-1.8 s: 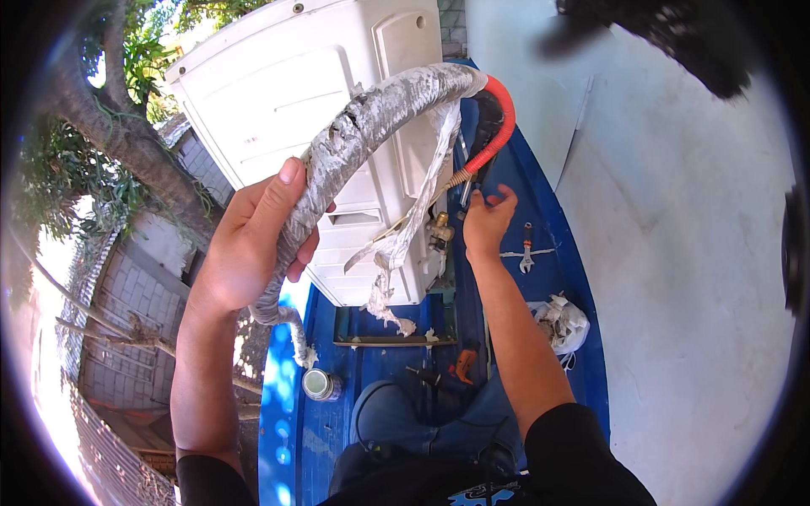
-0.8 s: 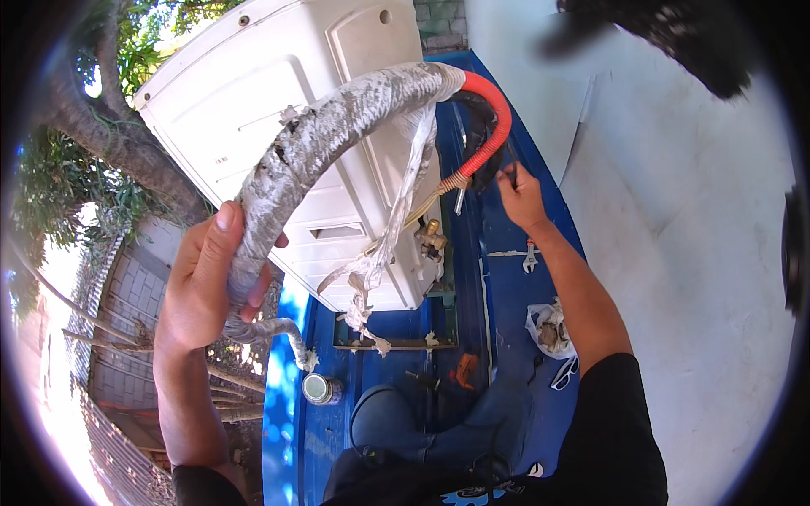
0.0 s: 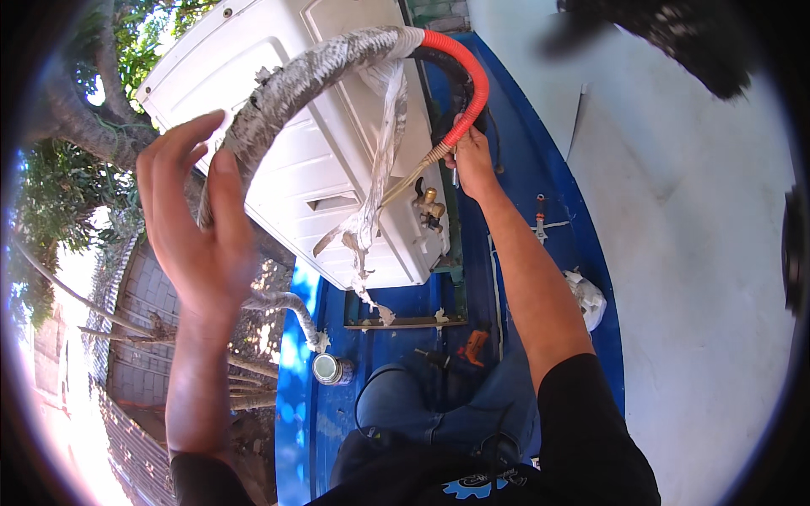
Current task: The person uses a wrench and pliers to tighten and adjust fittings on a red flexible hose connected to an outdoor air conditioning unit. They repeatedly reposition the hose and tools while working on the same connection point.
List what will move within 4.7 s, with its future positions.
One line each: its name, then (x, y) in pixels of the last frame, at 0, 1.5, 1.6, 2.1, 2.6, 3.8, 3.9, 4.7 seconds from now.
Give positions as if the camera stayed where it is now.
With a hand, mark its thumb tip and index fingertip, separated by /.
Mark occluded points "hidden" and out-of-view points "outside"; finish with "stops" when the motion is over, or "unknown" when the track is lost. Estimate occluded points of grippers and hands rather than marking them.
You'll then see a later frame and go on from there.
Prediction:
tape-wrapped pipe bundle with red corrugated hose: (323, 67) (313, 60) (316, 59) (324, 62) (287, 70) (251, 101) (252, 102) (312, 79)
long silver pipe-bending spring: (456, 178) (456, 178) (456, 178) (456, 178) (454, 194) (440, 223) (440, 222) (443, 208)
left hand: (230, 149)/(236, 133) (465, 44)/(466, 63) (475, 46)/(470, 60) (421, 14)/(432, 28) (449, 23)/(450, 35) (461, 22)/(458, 33) (462, 22)/(459, 33) (467, 39)/(461, 54)
right hand: (457, 120)/(445, 134) (451, 140)/(435, 150) (454, 136)/(439, 150) (474, 122)/(455, 126) (489, 129)/(460, 153) (484, 145)/(453, 164) (484, 146)/(453, 166) (451, 168)/(438, 165)

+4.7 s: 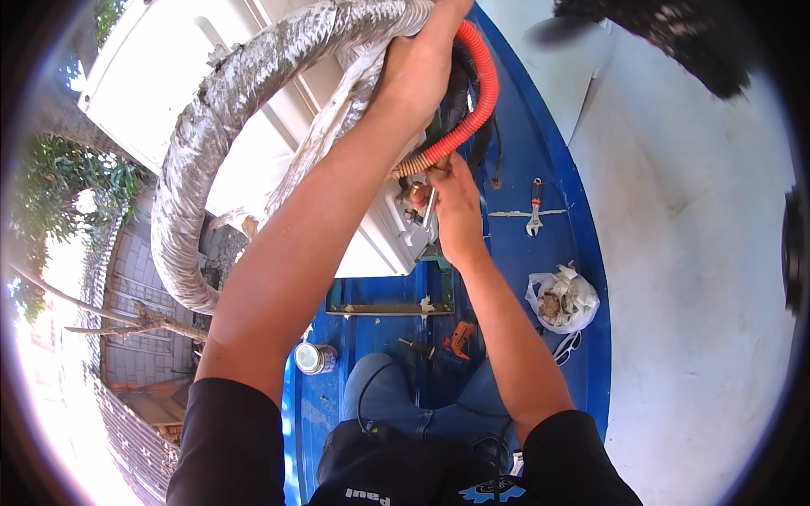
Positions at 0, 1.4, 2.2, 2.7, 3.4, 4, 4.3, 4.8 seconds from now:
tape-wrapped pipe bundle with red corrugated hose: (272, 57) (294, 34) (293, 37) (295, 34) (298, 30) (287, 27) (289, 25) (296, 27)
long silver pipe-bending spring: (430, 209) (392, 270) (420, 284) (429, 287) (434, 299) (426, 292) (452, 326) (484, 294)
left hand: (472, 7)/(463, 25) (463, 81)/(454, 64) (459, 87)/(447, 55) (455, 75)/(432, 46) (454, 73)/(442, 52) (454, 73)/(428, 38) (452, 71)/(430, 38) (447, 70)/(438, 45)
right hand: (442, 161)/(427, 155) (375, 291)/(372, 293) (414, 281)/(411, 285) (433, 350)/(431, 354) (426, 268)/(417, 275) (431, 346)/(428, 345) (451, 355)/(446, 358) (476, 315)/(478, 313)

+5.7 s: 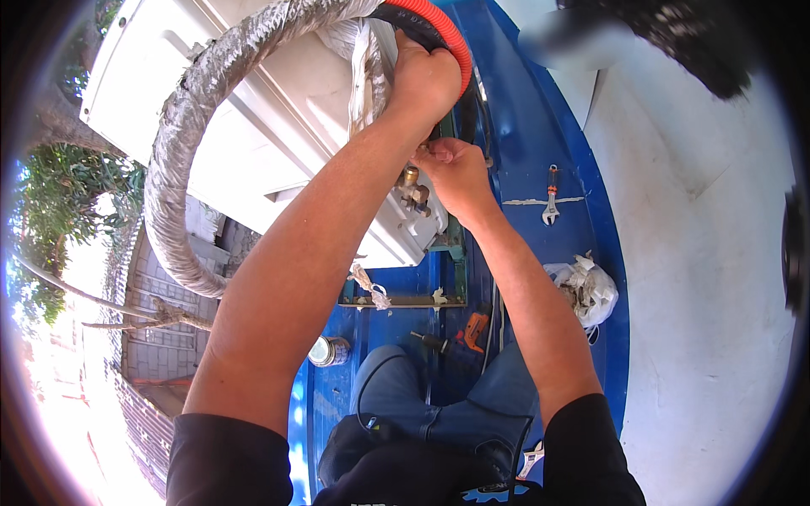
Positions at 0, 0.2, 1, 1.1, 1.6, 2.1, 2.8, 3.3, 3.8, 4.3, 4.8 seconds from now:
tape-wrapped pipe bundle with red corrugated hose: (253, 35) (247, 38) (236, 34) (236, 35) (231, 40) (193, 63) (194, 71) (162, 73) (152, 73) (183, 46) (222, 47)
long silver pipe-bending spring: (502, 326) (502, 326) (502, 326) (502, 326) (502, 326) (502, 326) (502, 326) (502, 326) (497, 288) (511, 293) (466, 328)
left hand: (440, 53)/(424, 27) (439, 50)/(423, 27) (440, 48)/(425, 29) (441, 47)/(428, 29) (445, 53)/(436, 36) (410, 72)/(412, 49) (404, 38)/(406, 13) outside (398, 10)/(357, 9) (412, 11)/(360, 6) (407, 14)/outside
right hand: (413, 151)/(414, 156) (413, 144)/(409, 143) (421, 138)/(408, 136) (425, 136)/(407, 133) (422, 140)/(409, 136) (421, 139)/(406, 132) (420, 145)/(409, 139) (483, 251)/(483, 255) (485, 314)/(496, 310) (479, 311)/(473, 315) (441, 266)/(429, 259)

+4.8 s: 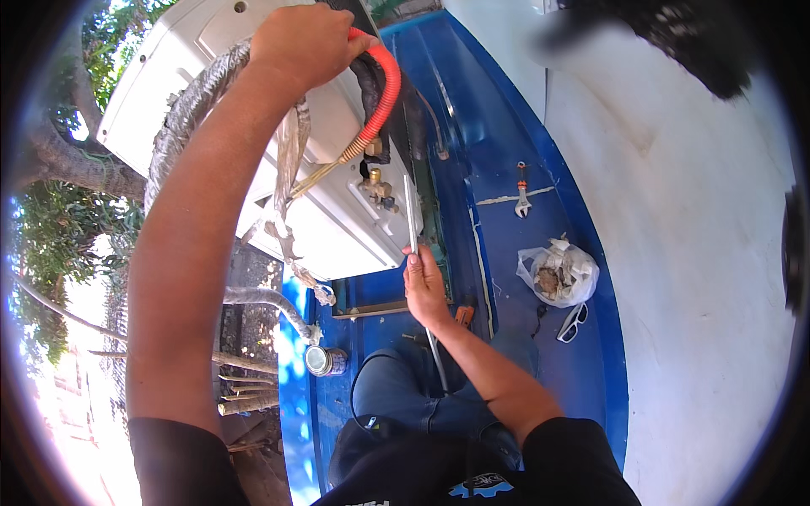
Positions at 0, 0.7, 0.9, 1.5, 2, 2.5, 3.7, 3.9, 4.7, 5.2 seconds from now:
tape-wrapped pipe bundle with red corrugated hose: (215, 82) (209, 85) (205, 89) (215, 67) (234, 83) (228, 90) (221, 100) (242, 96) (252, 90) (249, 93)
long silver pipe-bending spring: (420, 278) (394, 271) (390, 268) (389, 283) (401, 275) (388, 266) (404, 257) (392, 198) (396, 195) (391, 180)
left hand: (352, 44)/(339, 15) (360, 31)/(346, 45) (356, 35)/(349, 46) (383, 134)/(379, 116) (410, 302)/(411, 296) (399, 255)/(400, 246) (407, 268)/(411, 268) (400, 211)/(403, 208) (397, 216)/(404, 220) (399, 182)/(402, 180)
right hand: (413, 255)/(402, 251) (384, 231)/(373, 227) (379, 200)/(372, 193) (375, 144)/(374, 132) (390, 144)/(374, 149) (393, 144)/(374, 155) (400, 146)/(382, 154) (400, 148)/(386, 150) stops

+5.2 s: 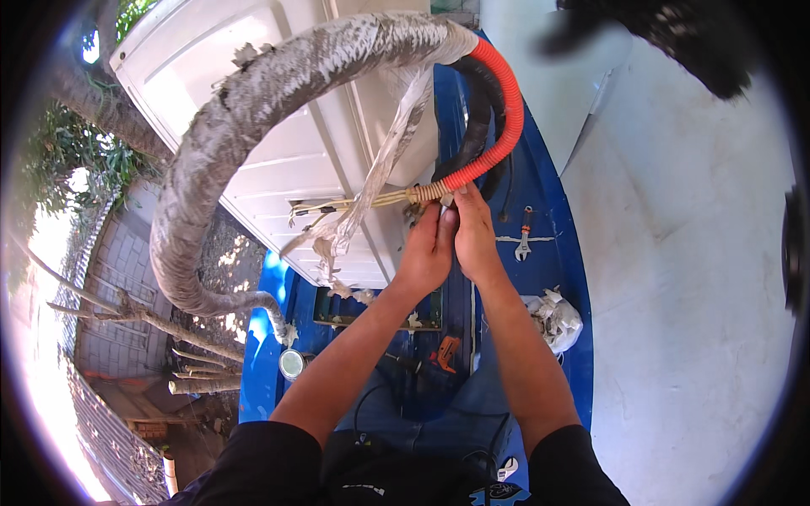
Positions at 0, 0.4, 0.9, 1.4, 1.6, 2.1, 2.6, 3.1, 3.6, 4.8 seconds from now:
tape-wrapped pipe bundle with red corrugated hose: (310, 66) (303, 63) (303, 58) (323, 65) (320, 73) (313, 93) (315, 104) (306, 101) (304, 88) (319, 75)
long silver pipe-bending spring: (443, 215) (437, 208) (389, 263) (389, 263) (389, 263) (389, 263) (389, 263) (389, 263) (399, 249) hidden
left hand: (448, 218)/(448, 214) (439, 230)/(441, 210) (189, 300)/(150, 281) (208, 223)/(169, 206) (208, 224)/(163, 205) (215, 213)/(166, 193) (219, 211)/(170, 189) (211, 223)/(162, 205) (211, 230)/(174, 215) (437, 204)/(424, 183)
right hand: (463, 186)/(442, 178) (483, 134)/(466, 127) (465, 129)/(446, 131) (467, 149)/(444, 161) (475, 161)/(450, 162) (463, 197)/(440, 195) (452, 209)/(427, 208) (446, 199)/(423, 211) (415, 229)/(424, 208) (398, 231)/(390, 234)

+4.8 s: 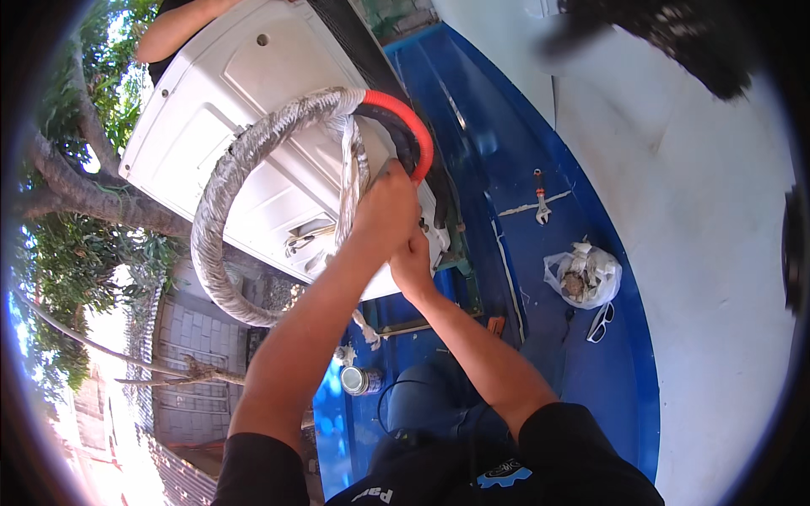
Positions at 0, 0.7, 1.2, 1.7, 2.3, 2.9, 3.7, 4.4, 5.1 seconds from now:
tape-wrapped pipe bundle with red corrugated hose: (281, 124) (284, 112) (285, 111) (288, 113) (290, 112) (289, 135) (293, 145) (276, 142) (278, 122)
long silver pipe-bending spring: hidden (398, 271) (406, 287) (382, 310) (389, 310) (400, 318) (438, 354) (446, 337) (439, 323)
left hand: (414, 189)/(399, 176) (409, 150)/(409, 154) (415, 150)/(416, 155) (416, 149)/(418, 149) (417, 150)/(420, 149) (422, 153)/(414, 149) (420, 155)/(417, 156) (411, 177)/(400, 168) (394, 207)/(390, 195)
right hand: (394, 225)/(390, 230) (388, 304)/(388, 309) (395, 304)/(395, 307) (358, 354)/(355, 363) (380, 328)/(373, 335) (385, 323)/(383, 325) (435, 342)/(425, 351) (464, 307)/(465, 308) (422, 210)/(419, 193)

